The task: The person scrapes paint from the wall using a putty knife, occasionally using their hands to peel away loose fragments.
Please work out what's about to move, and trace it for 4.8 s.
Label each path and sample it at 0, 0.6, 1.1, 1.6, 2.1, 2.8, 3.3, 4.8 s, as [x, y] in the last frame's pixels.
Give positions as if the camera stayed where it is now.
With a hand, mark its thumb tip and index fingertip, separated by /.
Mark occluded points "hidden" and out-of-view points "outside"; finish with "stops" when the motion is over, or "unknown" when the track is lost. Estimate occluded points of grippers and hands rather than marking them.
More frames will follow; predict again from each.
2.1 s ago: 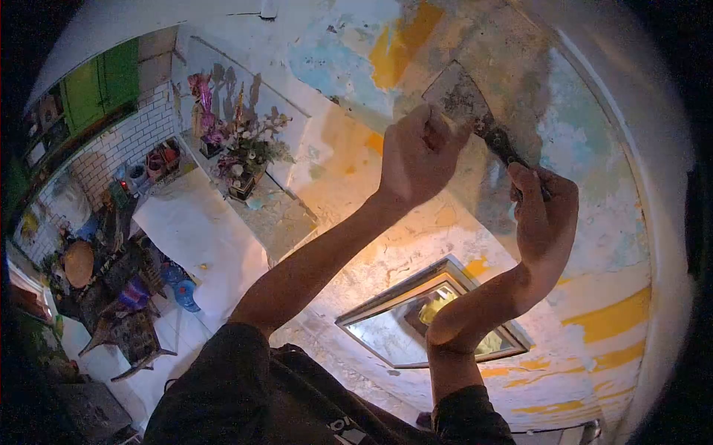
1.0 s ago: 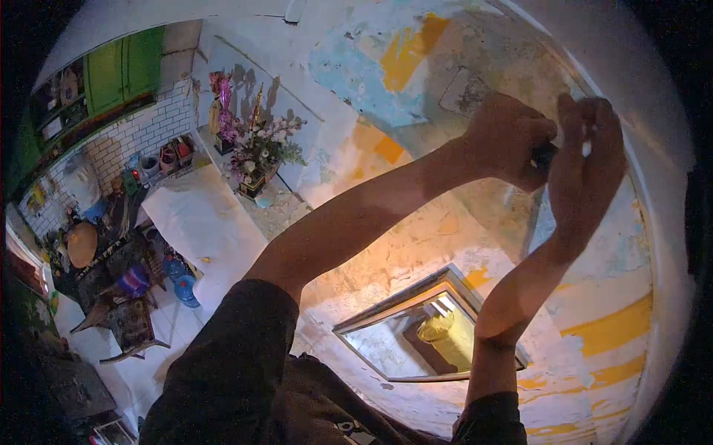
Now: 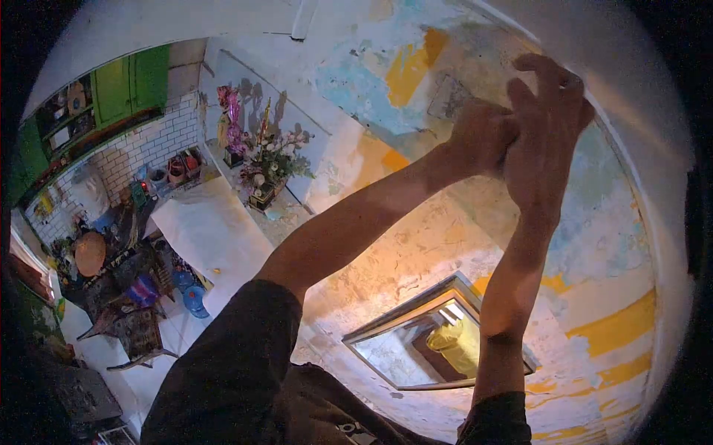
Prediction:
putty knife with black handle: [466, 109] [490, 126] [488, 130] [466, 110] [486, 121] [477, 109] [458, 104] [483, 115]
left hand: [523, 156]/[512, 142] [525, 161]/[529, 132] [521, 164]/[516, 144] [515, 160]/[520, 135] [524, 154]/[529, 125] [516, 148]/[525, 119] [514, 147]/[516, 117] [516, 141]/[500, 129]
right hand: [519, 101]/[521, 77] [512, 103]/[511, 75] [530, 108]/[539, 65] [502, 95]/[536, 64] [502, 95]/[532, 61] [525, 90]/[536, 66] [498, 71]/[509, 49] [528, 82]/[531, 42]

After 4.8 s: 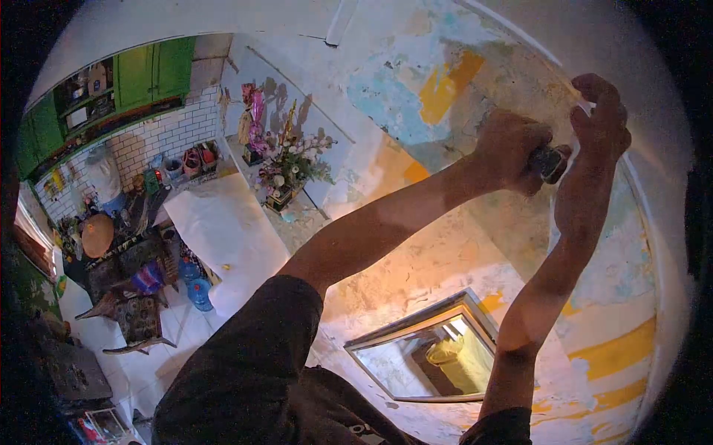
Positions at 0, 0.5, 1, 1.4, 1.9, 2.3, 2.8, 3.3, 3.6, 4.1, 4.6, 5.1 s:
putty knife with black handle: [515, 142] [506, 137] [503, 137] [493, 126] [509, 142] [508, 150] [498, 146] [495, 146] [502, 136] [514, 135] [513, 135] [504, 143]
left hand: [543, 170]/[530, 158] [537, 178]/[534, 155] [540, 172]/[536, 148] [541, 169]/[540, 130] [540, 185]/[542, 160] [551, 196]/[552, 155] [545, 170]/[531, 152] [535, 179]/[514, 154] [553, 179]/[540, 150] [552, 168]/[544, 149] [561, 157]/[544, 148] [538, 169]/[524, 149]
right hand: [564, 121]/[570, 83] [566, 126]/[582, 100] [545, 116]/[559, 88] [527, 116]/[551, 93] [559, 130]/[573, 101] [554, 132]/[570, 109] [539, 129]/[565, 100] [545, 125]/[562, 102] [555, 123]/[568, 98] [574, 126]/[584, 113] [571, 120]/[574, 102] [553, 122]/[559, 95]

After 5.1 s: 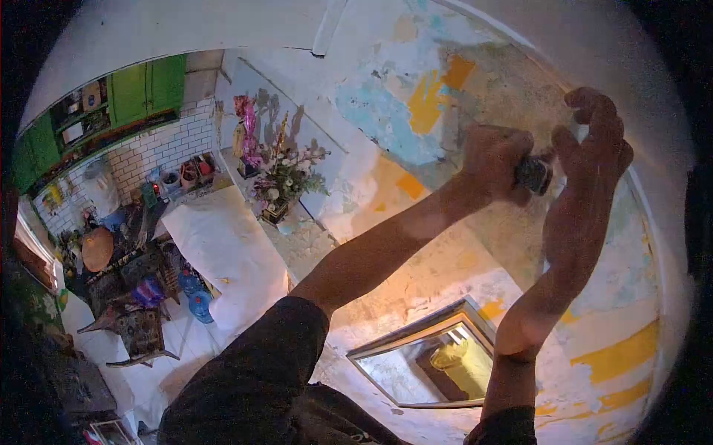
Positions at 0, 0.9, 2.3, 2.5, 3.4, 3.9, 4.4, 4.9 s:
putty knife with black handle: [497, 154] [446, 140] [338, 352] [358, 339] [346, 352] [344, 355] [335, 354] [337, 358]
left hand: [534, 179]/[518, 158] [492, 171]/[494, 154] [349, 382]/[366, 361] [367, 321]/[372, 302] [454, 89]/[447, 77] [462, 92]/[448, 76] [458, 85]/[452, 75] [455, 96]/[432, 84]
right hand: [549, 135]/[555, 103] [483, 135]/[507, 111] [353, 377]/[348, 380] [365, 365]/[362, 367] [360, 381]/[357, 385] [359, 382]/[356, 385] [351, 379]/[347, 385] [354, 384]/[350, 388]

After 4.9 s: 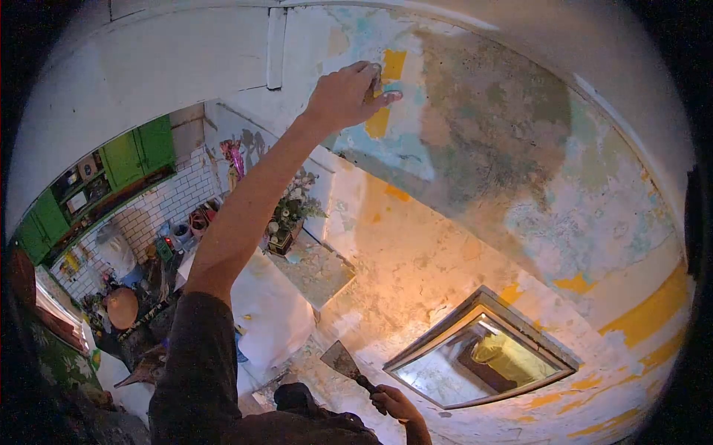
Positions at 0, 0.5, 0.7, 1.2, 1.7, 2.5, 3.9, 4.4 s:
putty knife with black handle: [354, 373] [349, 376] [351, 378] [354, 373] [354, 376] [365, 343] [372, 325] [383, 255]
left hand: [393, 91]/[370, 86] [384, 87]/[373, 83] [370, 78]/[358, 78] [398, 108]/[367, 89] [374, 97]/[349, 108] [361, 331]/[372, 339] [376, 322]/[372, 341] [375, 245]/[383, 276]
right hand: [375, 395]/[371, 400] [371, 397]/[368, 402] [372, 398]/[369, 403] [375, 394]/[370, 398] [373, 399]/[369, 402] [371, 373]/[365, 375] [365, 364]/[361, 371] [374, 312]/[382, 318]

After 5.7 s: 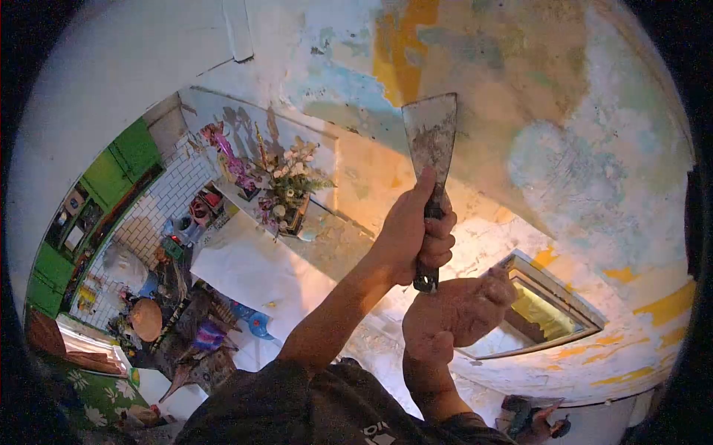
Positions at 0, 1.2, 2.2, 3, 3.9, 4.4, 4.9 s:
putty knife with black handle: [431, 184] [439, 191] [435, 189] [435, 186] [441, 189] [440, 182] [443, 172]
left hand: [425, 167]/[444, 204] [434, 173]/[449, 211] [429, 168]/[440, 213] [429, 164]/[441, 211] [433, 165]/[439, 208] [435, 162]/[443, 206] [439, 154]/[450, 197]
right hand: [446, 307]/[465, 284] [440, 368]/[461, 343] [417, 342]/[430, 338] [430, 298]/[453, 281] [401, 293]/[424, 271] [423, 345]/[435, 301] [426, 300]/[433, 298]

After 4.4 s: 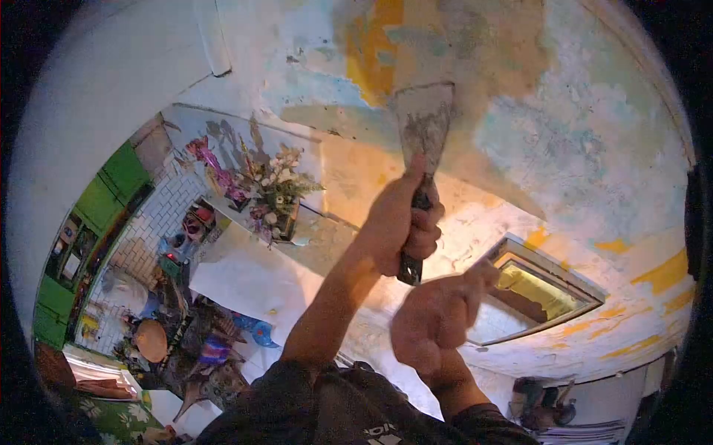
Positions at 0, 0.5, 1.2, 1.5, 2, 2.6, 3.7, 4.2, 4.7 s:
putty knife with black handle: [420, 175] [422, 165] [438, 174] [440, 177] [432, 167] [432, 164] [449, 166] [452, 163] [438, 139]
left hand: [413, 155]/[425, 196] [416, 148]/[430, 187] [428, 150]/[443, 194] [431, 155]/[448, 202] [422, 145]/[442, 191] [424, 139]/[444, 181] [439, 145]/[459, 192] [444, 140]/[466, 189] [432, 120]/[448, 168]
right hand: [419, 331]/[426, 288] [417, 288]/[423, 286] [428, 306]/[441, 299] [444, 342]/[449, 307] [449, 280]/[459, 280] [415, 318]/[444, 294] [447, 292]/[458, 294] [448, 312]/[461, 286] [440, 298]/[458, 264]

